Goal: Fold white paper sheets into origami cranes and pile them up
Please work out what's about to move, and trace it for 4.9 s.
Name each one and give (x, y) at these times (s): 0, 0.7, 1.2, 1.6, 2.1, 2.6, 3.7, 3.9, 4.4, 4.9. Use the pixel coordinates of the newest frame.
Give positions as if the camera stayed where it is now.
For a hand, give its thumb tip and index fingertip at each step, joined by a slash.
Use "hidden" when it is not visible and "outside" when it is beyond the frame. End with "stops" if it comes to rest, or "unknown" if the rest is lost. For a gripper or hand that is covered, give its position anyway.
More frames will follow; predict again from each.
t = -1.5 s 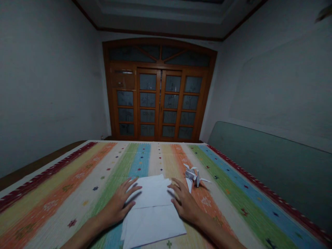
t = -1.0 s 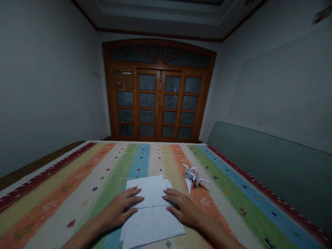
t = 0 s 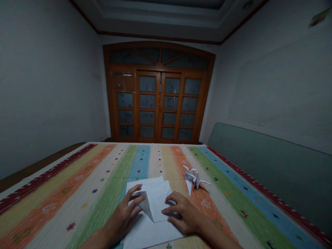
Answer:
white paper sheet being folded: (155, 206) (156, 209) (156, 202) (159, 205) (159, 209) (158, 209) (151, 212) (151, 214) (153, 214) (154, 201)
left hand: (139, 207)/(146, 199) (144, 220)/(155, 205) (140, 209)/(152, 205) (138, 210)/(147, 196) (140, 219)/(150, 211) (142, 224)/(156, 209) (146, 230)/(154, 202) (144, 229)/(154, 209) (142, 219)/(151, 217) (140, 199)/(140, 199)
right hand: (170, 222)/(162, 215) (169, 223)/(161, 205) (169, 206)/(165, 208) (171, 197)/(169, 201) (170, 193)/(168, 189) (170, 208)/(165, 186) (157, 245)/(150, 212) (159, 237)/(150, 212) (166, 228)/(152, 217) (167, 203)/(166, 206)

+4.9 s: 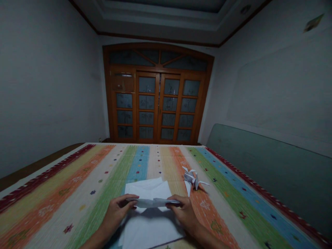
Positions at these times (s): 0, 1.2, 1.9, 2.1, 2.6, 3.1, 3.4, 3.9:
left hand: (139, 201)/(139, 200) (136, 197)/(135, 198) (138, 211)/(141, 217) (139, 213)/(142, 217) (140, 213)/(145, 211) (140, 212)/(145, 212) (139, 212)/(148, 209) (137, 210)/(147, 207)
right hand: (166, 205)/(165, 207) (166, 195)/(167, 199) (171, 213)/(164, 209) (166, 221)/(163, 210) (165, 214)/(161, 207) (164, 218)/(160, 207) (162, 216)/(160, 208) (160, 216)/(158, 209)

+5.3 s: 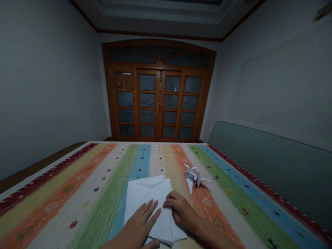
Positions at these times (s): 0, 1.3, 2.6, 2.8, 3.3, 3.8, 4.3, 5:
white paper sheet being folded: (161, 225) (153, 223) (157, 223) (157, 224) (157, 226) (156, 222) (157, 218) (158, 219)
left hand: (156, 247)/(164, 211) (148, 242)/(155, 204) (145, 216)/(151, 215) (145, 214)/(150, 216) (145, 222)/(150, 216) (145, 212)/(151, 210) (149, 205)/(153, 204) (148, 213)/(153, 200)
right hand: (174, 212)/(162, 209) (164, 247)/(158, 235) (168, 218)/(160, 210) (164, 224)/(160, 212) (164, 215)/(163, 218) (168, 209)/(162, 204) (165, 208)/(158, 202) (166, 206)/(160, 198)

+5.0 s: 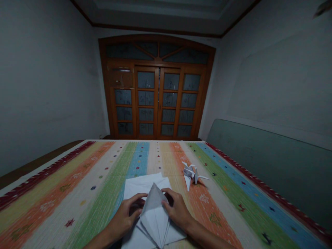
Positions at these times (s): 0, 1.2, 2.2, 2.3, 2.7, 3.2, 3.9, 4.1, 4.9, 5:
white paper sheet being folded: (155, 216) (150, 220) (152, 223) (153, 224) (153, 225) (152, 226) (152, 231) (152, 232) (151, 227) (151, 226)
left hand: (145, 211)/(150, 198) (144, 211)/(147, 192) (146, 219)/(150, 216) (145, 222)/(150, 217) (147, 217)/(150, 222) (143, 220)/(150, 201) (142, 223)/(150, 227) (141, 229)/(153, 230) (141, 217)/(149, 213) (141, 216)/(148, 206)
right hand: (163, 203)/(157, 196) (160, 208)/(153, 201) (155, 221)/(150, 201) (157, 221)/(150, 201) (158, 219)/(154, 211) (158, 220)/(157, 221) (163, 227)/(153, 227) (166, 234)/(155, 229) (165, 217)/(155, 212) (164, 218)/(155, 209)

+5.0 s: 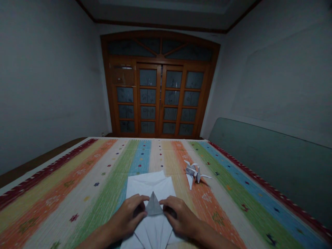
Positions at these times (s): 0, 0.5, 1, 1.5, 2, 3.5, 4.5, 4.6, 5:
white paper sheet being folded: (154, 223) (155, 224) (154, 227) (154, 228) (153, 228) (147, 231) (148, 230) (148, 230) (154, 229)
left hand: (143, 213)/(151, 203) (145, 214)/(145, 218) (142, 220)/(151, 221) (139, 222)/(151, 218) (141, 218)/(153, 222) (143, 225)/(151, 224) (144, 229)/(154, 217) (144, 227)/(153, 216) (140, 221)/(154, 215)
right hand: (167, 216)/(157, 206) (164, 215)/(158, 212) (166, 220)/(157, 220) (168, 228)/(158, 220) (167, 229)/(155, 221) outside (156, 248)/(154, 243) (157, 246)/(155, 240) (166, 231)/(159, 231)

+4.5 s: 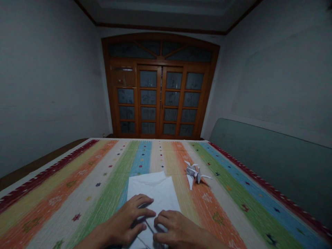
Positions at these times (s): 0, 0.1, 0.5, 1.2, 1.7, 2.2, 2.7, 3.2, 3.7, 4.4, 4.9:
white paper sheet being folded: (149, 229) (149, 229) (155, 229) (159, 214) (155, 216) (155, 222) (154, 223) (155, 228) (157, 229) (155, 232) (154, 232)
left hand: (145, 228)/(154, 216) (145, 227)/(154, 216) (141, 220)/(155, 215) (148, 205)/(148, 208) (147, 200)/(149, 194) (155, 245)/(157, 219) (151, 240)/(158, 218) (152, 243)/(155, 227) (152, 235)/(156, 224) (151, 243)/(153, 231) (148, 229)/(150, 230)
right hand: (157, 248)/(155, 242) (158, 245)/(156, 239) (167, 230)/(159, 230) (157, 222)/(162, 203) (167, 232)/(156, 204) (168, 236)/(158, 216) outside/(151, 214) outside/(152, 215) outside/(153, 215) outside/(152, 222) (160, 248)/(156, 233)

